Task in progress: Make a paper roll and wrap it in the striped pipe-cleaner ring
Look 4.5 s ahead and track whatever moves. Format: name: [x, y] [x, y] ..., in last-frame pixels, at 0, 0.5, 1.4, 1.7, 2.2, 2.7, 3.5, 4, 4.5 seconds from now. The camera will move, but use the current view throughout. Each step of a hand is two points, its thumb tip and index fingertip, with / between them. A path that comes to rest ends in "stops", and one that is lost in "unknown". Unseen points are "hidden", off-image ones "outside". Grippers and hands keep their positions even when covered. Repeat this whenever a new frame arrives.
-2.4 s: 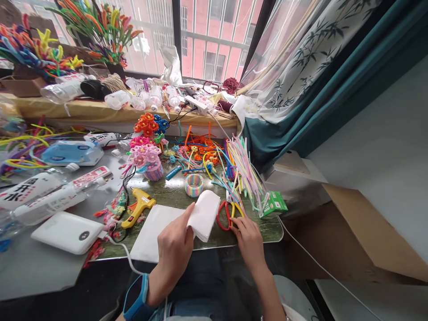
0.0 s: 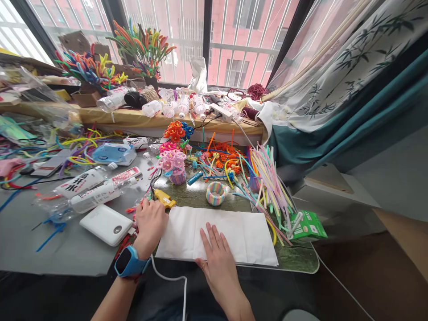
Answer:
yellow hot glue gun: [163, 201] [160, 196] [121, 218] [111, 211] [109, 205] [109, 209] [134, 220] [156, 221] [130, 213]
left hand: [158, 212]/[159, 212] [159, 202]/[153, 200] [133, 223]/[120, 240] [127, 219]/[118, 233] [124, 213]/[123, 221] [122, 217]/[124, 223] [140, 230]/[130, 246] [160, 229]/[146, 245] [139, 224]/[127, 248]
right hand: [197, 254]/[200, 231] [188, 249]/[195, 224] [195, 239]/[204, 218] [193, 238]/[201, 216] [186, 239]/[184, 225] [148, 225]/[143, 227] [185, 247]/[180, 237] [206, 240]/[205, 220] [150, 278]/[145, 243]

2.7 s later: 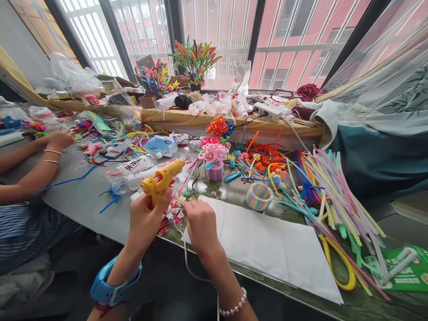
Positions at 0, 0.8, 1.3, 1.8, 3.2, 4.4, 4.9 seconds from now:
yellow hot glue gun: [161, 179] [181, 196] [200, 201] [180, 184] [268, 219] [187, 201] [185, 200]
left hand: [170, 190]/[170, 199] [185, 207]/[173, 222] [205, 211]/[189, 226] [188, 199]/[173, 222] [277, 232]/[261, 234] [172, 202]/[180, 195] [202, 226]/[208, 214]
right hand: [186, 210]/[181, 211] [223, 244]/[217, 232] [246, 245]/[245, 221] [187, 265]/[185, 226] unknown

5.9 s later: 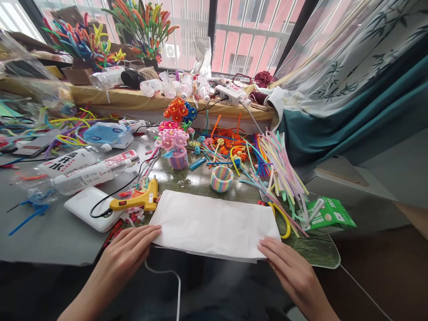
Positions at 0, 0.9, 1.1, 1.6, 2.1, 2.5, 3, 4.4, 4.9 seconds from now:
white paper towel: [214, 226] [217, 224] [216, 221] [218, 219] [219, 219] [221, 220] [219, 219] stops
left hand: [149, 244]/[162, 231] [153, 225]/[154, 222] [155, 221]/[153, 221] [162, 212]/[157, 215] [165, 210]/[160, 212] [166, 209]/[161, 213] [166, 210]/[160, 215] [165, 235]/[188, 217] [173, 238]/[190, 218]
right hand: [274, 261]/[257, 249] [286, 244]/[283, 245] [281, 232]/[282, 231] [273, 217]/[274, 222] [276, 219]/[277, 223] [279, 223]/[280, 227] [274, 219]/[278, 224] [272, 214]/[278, 220] [271, 214]/[278, 220]

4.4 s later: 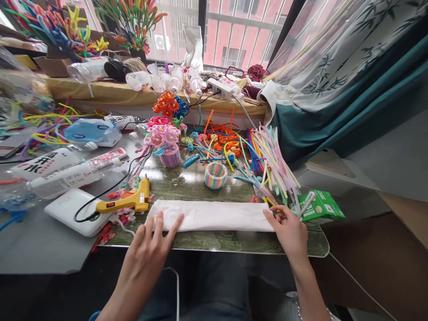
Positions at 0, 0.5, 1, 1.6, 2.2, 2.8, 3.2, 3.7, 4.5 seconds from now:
left hand: [157, 237]/[181, 216] [167, 239]/[183, 217] [169, 241]/[192, 222] [172, 241]/[192, 223] [169, 240]/[192, 222] [167, 242]/[191, 222] [159, 247]/[178, 218] [149, 247]/[160, 215] [145, 254]/[155, 223]
right hand: [265, 209]/[271, 214] [265, 209]/[271, 214] [264, 208]/[271, 213] [193, 251]/[191, 225] [207, 243]/[212, 214] [248, 234]/[253, 209] stops

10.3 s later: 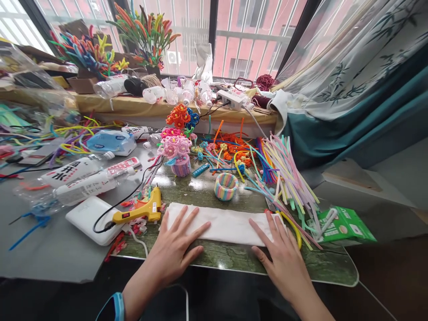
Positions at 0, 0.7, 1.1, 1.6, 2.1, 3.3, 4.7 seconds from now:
yellow hot glue gun: [144, 209] [144, 209] [150, 206] [150, 205] [144, 196] [143, 209] [143, 209]
right hand: [251, 247]/[251, 221] [241, 246]/[248, 217] [228, 235]/[229, 211] [226, 236]/[227, 216] [235, 238]/[234, 232] [256, 237]/[263, 215] [276, 232]/[294, 251]

